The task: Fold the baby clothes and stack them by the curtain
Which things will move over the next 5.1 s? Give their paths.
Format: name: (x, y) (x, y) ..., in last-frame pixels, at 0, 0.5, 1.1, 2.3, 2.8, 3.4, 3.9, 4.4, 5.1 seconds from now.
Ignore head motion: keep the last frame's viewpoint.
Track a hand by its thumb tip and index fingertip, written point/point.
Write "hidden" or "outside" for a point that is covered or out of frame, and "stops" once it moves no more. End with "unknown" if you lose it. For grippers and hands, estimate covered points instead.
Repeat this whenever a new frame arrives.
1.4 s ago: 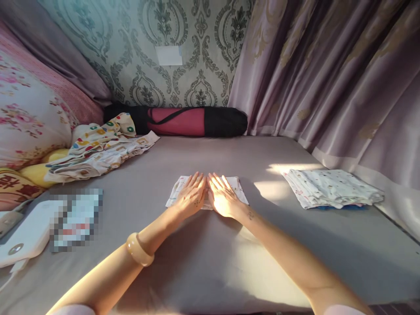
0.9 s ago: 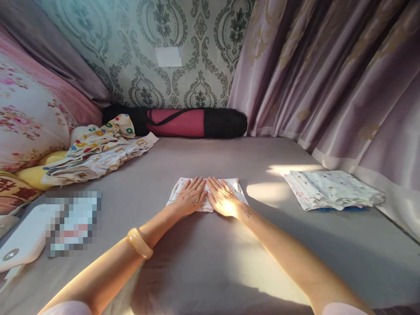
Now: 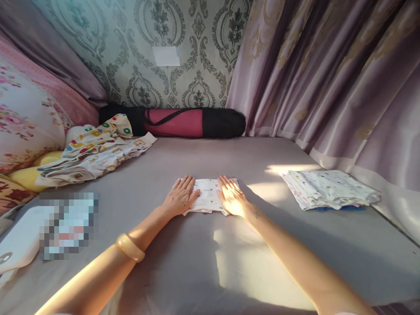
folded white baby garment with tiny prints: (207, 194) (207, 194) (207, 194) (207, 194) (207, 194) (207, 194) (204, 197) (221, 188) (345, 177)
left hand: (198, 191)/(196, 180) (187, 189)/(187, 179) (175, 178)/(179, 174) (170, 176)/(178, 173) (201, 193)/(202, 181) (189, 187)/(186, 178) unknown
right hand: (219, 191)/(219, 179) (229, 190)/(228, 179) (198, 200)/(187, 192) (178, 204)/(171, 191) (206, 193)/(203, 180) (228, 182)/(225, 174) (238, 193)/(241, 200) (251, 191)/(252, 193) (392, 183)/(376, 172)

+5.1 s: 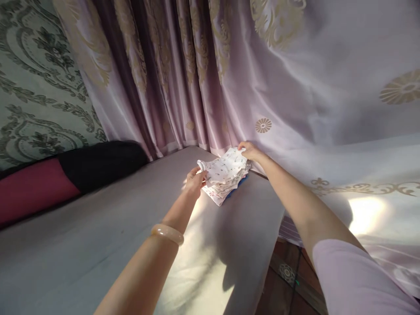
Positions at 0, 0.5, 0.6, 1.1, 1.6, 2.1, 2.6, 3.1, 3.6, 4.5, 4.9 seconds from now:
left hand: (210, 170)/(206, 167) (215, 176)/(207, 172) (208, 179)/(200, 174) (151, 219)/(144, 210) (140, 229)/(134, 219) (141, 229)/(134, 219) (139, 227)/(137, 217) (84, 239)/(95, 231) unknown
right hand: (245, 155)/(238, 151) (243, 158)/(237, 155) (240, 160)/(235, 156) (225, 160)/(229, 158) (205, 171)/(206, 166) (205, 173)/(207, 170) (150, 222)/(148, 210) (138, 234)/(136, 223) stops

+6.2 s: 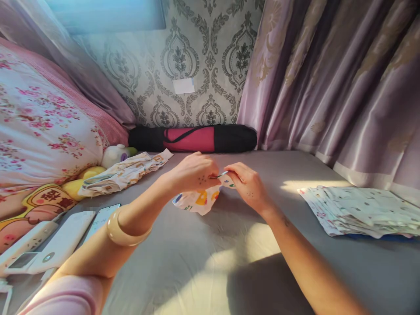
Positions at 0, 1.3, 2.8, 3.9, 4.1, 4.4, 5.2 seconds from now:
white baby shirt with colorful letters: (200, 194) (215, 163) (223, 199) (225, 205) stops
left hand: (221, 180)/(210, 184) (204, 117)/(202, 116) (205, 164)/(204, 164) (219, 176)/(216, 174) (219, 172)/(213, 176) (218, 169)/(205, 177) (211, 166)/(204, 173)
right hand: (231, 172)/(224, 170) (240, 162)/(236, 161) (240, 200)/(235, 188) (228, 179)/(227, 180) (229, 176)/(224, 183) (225, 181)/(226, 185) (235, 190)/(232, 190)

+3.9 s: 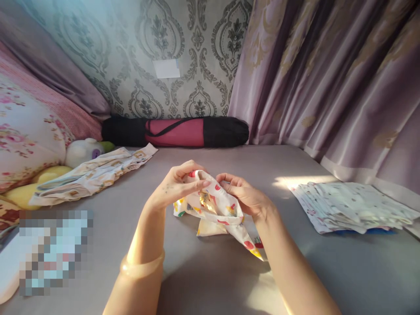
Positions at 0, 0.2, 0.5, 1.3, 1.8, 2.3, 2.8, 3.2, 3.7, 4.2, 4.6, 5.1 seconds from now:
white baby shirt with colorful letters: (215, 208) (215, 208) (215, 207) (214, 205) (215, 199) (212, 183) (198, 187) (216, 204) hidden outside (206, 240) (204, 222)
left hand: (208, 181)/(205, 177) (209, 175)/(201, 180) (207, 171)/(191, 181) (198, 167)/(192, 174) (189, 178)/(189, 180) (145, 123)/(153, 124) (136, 87)/(149, 98) (148, 81)/(157, 90) unknown
right hand: (219, 184)/(218, 183) (220, 180)/(214, 187) (215, 185)/(217, 189) (227, 195)/(224, 193) (237, 169)/(235, 173) (281, 118)/(272, 123) (277, 85)/(270, 91) (280, 84)/(274, 90) unknown

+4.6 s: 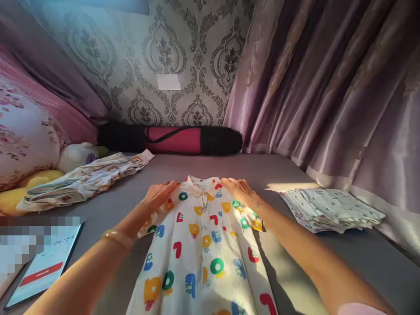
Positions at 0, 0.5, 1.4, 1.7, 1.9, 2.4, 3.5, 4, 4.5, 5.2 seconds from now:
white baby shirt with colorful letters: (202, 245) (200, 227) (198, 219) (199, 220) (199, 220) (199, 220) (199, 220) (198, 220) (196, 223) (199, 227)
left hand: (172, 190)/(176, 187) (176, 178)/(179, 177) (189, 172)/(188, 174) (206, 171)/(208, 171) (221, 181)/(222, 178) (221, 184)/(220, 176) (139, 250)/(132, 261) (141, 245)/(134, 254) (137, 256)/(129, 255) (198, 241)/(198, 220)
right hand: (226, 185)/(224, 187) (222, 178)/(218, 179) (214, 171)/(215, 174) (236, 170)/(241, 180) (241, 179)/(242, 181) (245, 190)/(244, 182) (257, 243)/(258, 248) (253, 239)/(254, 240) (258, 250)/(253, 251) (232, 241)/(225, 224)

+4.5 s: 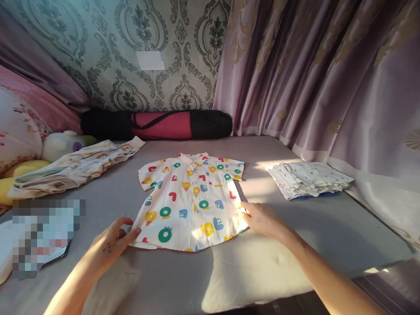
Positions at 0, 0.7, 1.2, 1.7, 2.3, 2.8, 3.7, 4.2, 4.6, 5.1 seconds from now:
white baby shirt with colorful letters: (191, 200) (193, 202) (193, 202) (188, 200) (190, 200) (191, 192) stops
left hand: (137, 228)/(130, 229) (192, 212)/(192, 197) (140, 168)/(134, 173) (142, 160)/(142, 159) (147, 161)/(150, 159) (171, 167)/(171, 162) (178, 164)/(181, 162) (182, 167)/(178, 160) (184, 161)/(186, 158) (207, 152)/(204, 156)
right hand: (245, 214)/(241, 216) (222, 210)/(217, 197) (198, 198)/(199, 209) (166, 180)/(168, 174) (157, 185)/(163, 175) (174, 165)/(177, 158) (181, 155)/(180, 155) (183, 155)/(181, 155) (212, 152)/(208, 152) (210, 154)/(205, 154)

